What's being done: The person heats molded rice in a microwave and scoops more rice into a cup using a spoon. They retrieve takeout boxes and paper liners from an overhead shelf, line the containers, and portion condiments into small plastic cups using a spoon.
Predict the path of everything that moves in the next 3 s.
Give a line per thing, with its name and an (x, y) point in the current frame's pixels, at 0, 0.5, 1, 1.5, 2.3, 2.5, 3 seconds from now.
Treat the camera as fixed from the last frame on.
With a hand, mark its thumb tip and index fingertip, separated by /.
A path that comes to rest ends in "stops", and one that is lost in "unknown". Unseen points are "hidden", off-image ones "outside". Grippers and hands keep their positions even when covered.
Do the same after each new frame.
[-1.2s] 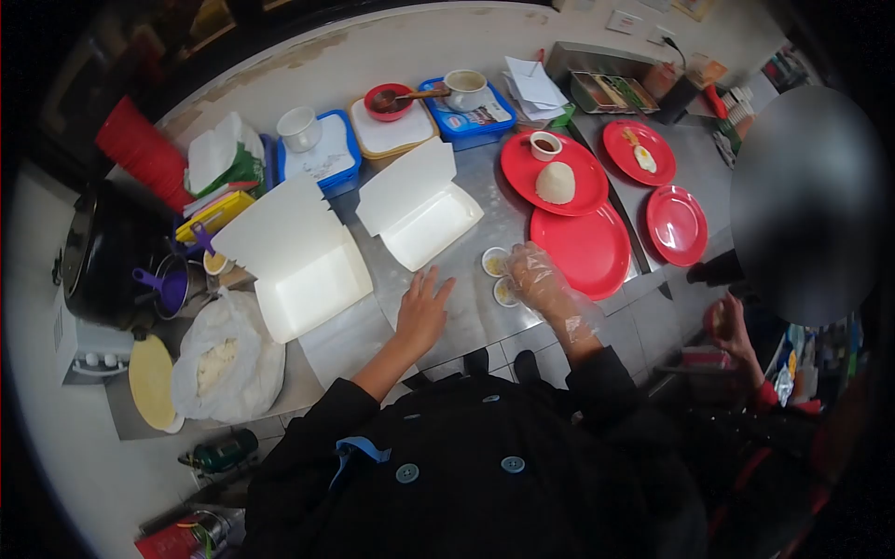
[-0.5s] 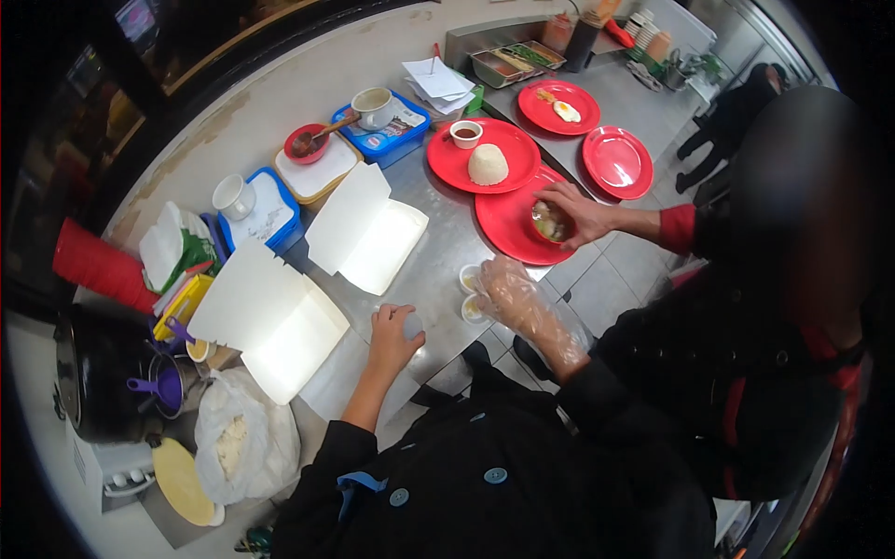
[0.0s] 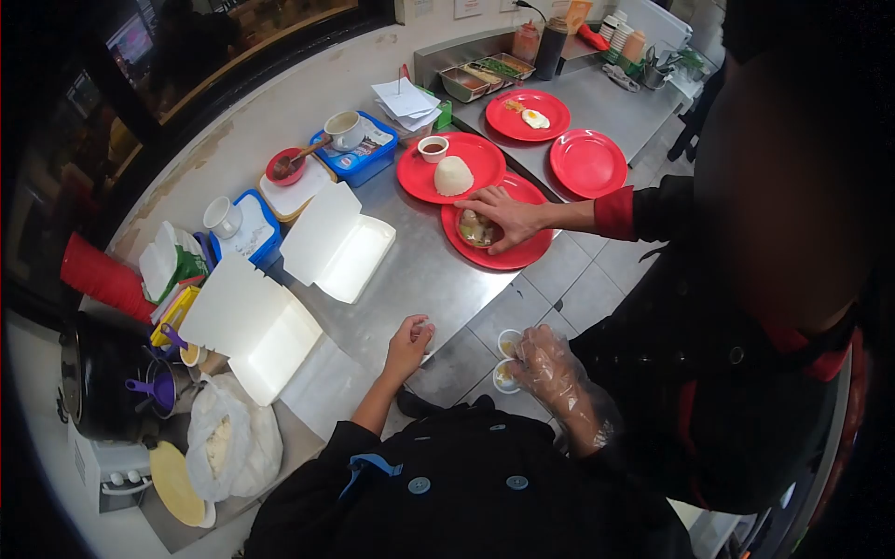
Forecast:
pair of small plastic condiment cups: (509, 361) (540, 358) (438, 288) (435, 278) stops
small clear plastic lids: (418, 333) (412, 319) (408, 273) hidden hidden hidden hidden
left hand: (433, 327)/(425, 317) (423, 328)/(411, 302) (417, 276)/(408, 255) (443, 221)/(440, 212) (454, 234)/(448, 215) stops
right hand: (513, 367)/(519, 353) (546, 363)/(552, 351) (447, 290)/(448, 283) (539, 246)/(546, 239) (544, 252)/(550, 249) (513, 259)/(541, 226) (491, 249)/(519, 212)

